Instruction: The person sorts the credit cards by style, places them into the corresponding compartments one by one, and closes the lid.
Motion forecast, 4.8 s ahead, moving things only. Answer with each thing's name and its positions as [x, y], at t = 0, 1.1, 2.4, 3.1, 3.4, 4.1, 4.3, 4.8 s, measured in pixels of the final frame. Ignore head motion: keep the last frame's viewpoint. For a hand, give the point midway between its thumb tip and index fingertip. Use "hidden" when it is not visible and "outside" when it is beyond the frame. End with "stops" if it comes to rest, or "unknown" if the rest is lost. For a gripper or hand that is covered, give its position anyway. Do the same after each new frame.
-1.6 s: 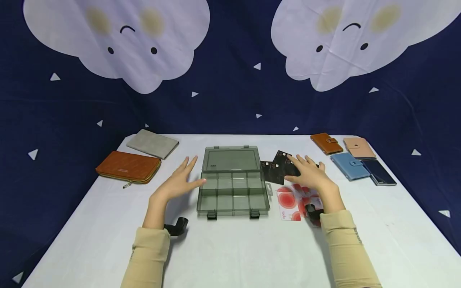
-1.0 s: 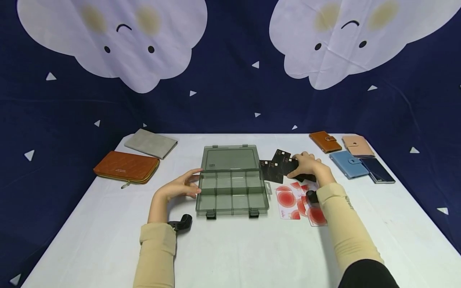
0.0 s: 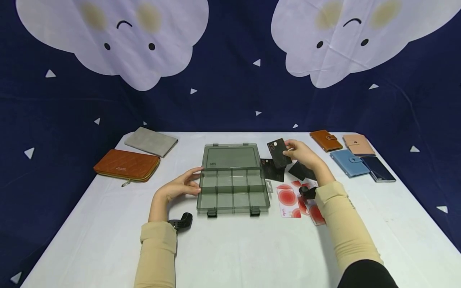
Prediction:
black credit card: [279, 153] [222, 175] [217, 182] stops
black credit card: [277, 173] hidden hidden [276, 169] [277, 170] [276, 162] [274, 157] [249, 166]
right hand: [282, 149] [233, 166] [233, 167] [276, 169] [280, 171] [280, 162] [278, 154] [254, 159]

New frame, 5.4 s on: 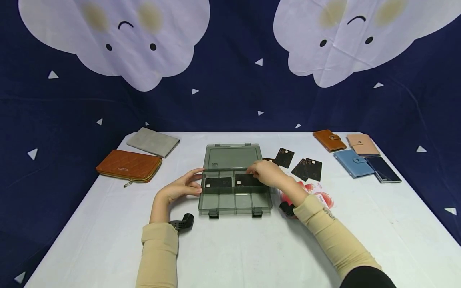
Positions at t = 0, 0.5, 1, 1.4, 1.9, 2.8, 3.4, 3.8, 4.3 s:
black credit card: [269, 161] [269, 161] [269, 161] [271, 168] [276, 164] [261, 152] [228, 172] [219, 179] [218, 182]
right hand: [251, 174] [252, 178] [268, 160] [274, 168] [281, 164] [267, 149] [240, 167] [230, 173] [228, 176]

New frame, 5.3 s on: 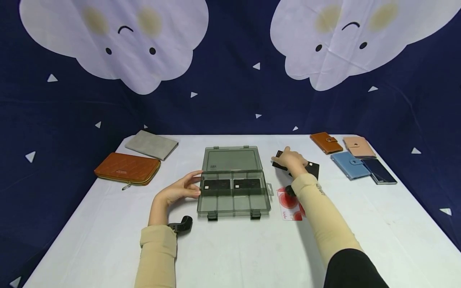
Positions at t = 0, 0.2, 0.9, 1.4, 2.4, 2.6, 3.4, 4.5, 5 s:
black credit card: [279, 161] [281, 160] [278, 158] [267, 151] [248, 180] [247, 182] stops
black credit card: [313, 170] [313, 170] [313, 170] [313, 170] [313, 170] [313, 170] [313, 170] [285, 167] [287, 166]
right hand: [282, 153] [283, 155] [283, 161] [274, 151] [252, 174] [252, 177] [268, 169] [291, 172] [293, 170]

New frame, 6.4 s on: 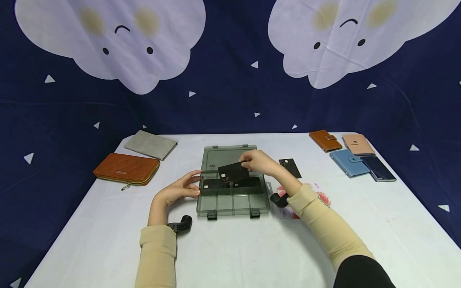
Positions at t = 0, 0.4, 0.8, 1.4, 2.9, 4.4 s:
black credit card: [233, 172] [220, 179] [217, 183] stops
black credit card: [290, 168] [290, 168] [290, 168] [290, 168] [285, 167] [247, 181]
right hand: [241, 164] [229, 171] [226, 176] [253, 162] [292, 170] [254, 177]

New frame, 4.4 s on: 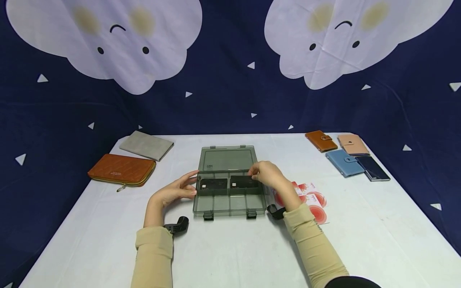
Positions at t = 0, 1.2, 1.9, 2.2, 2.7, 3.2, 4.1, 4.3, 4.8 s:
red and white card: hidden [286, 203] [285, 195] [282, 186] [265, 172] [218, 196] [212, 205] stops
right hand: [251, 177] [281, 186] [286, 188] [284, 175] [270, 161] [229, 188] [226, 198] [238, 192] [274, 185]

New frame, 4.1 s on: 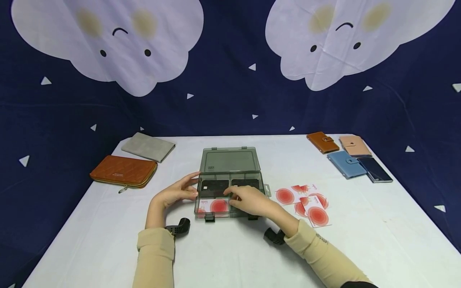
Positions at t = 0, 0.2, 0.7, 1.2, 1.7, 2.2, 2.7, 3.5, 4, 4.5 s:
red and white card: [289, 196] [289, 196] [289, 196] [287, 198] [285, 188] [280, 173] [260, 183] [248, 204] stops
right hand: [227, 199] [239, 194] [275, 186] [287, 200] [284, 183] [282, 166] [264, 175] [254, 199] [256, 198] [299, 194]

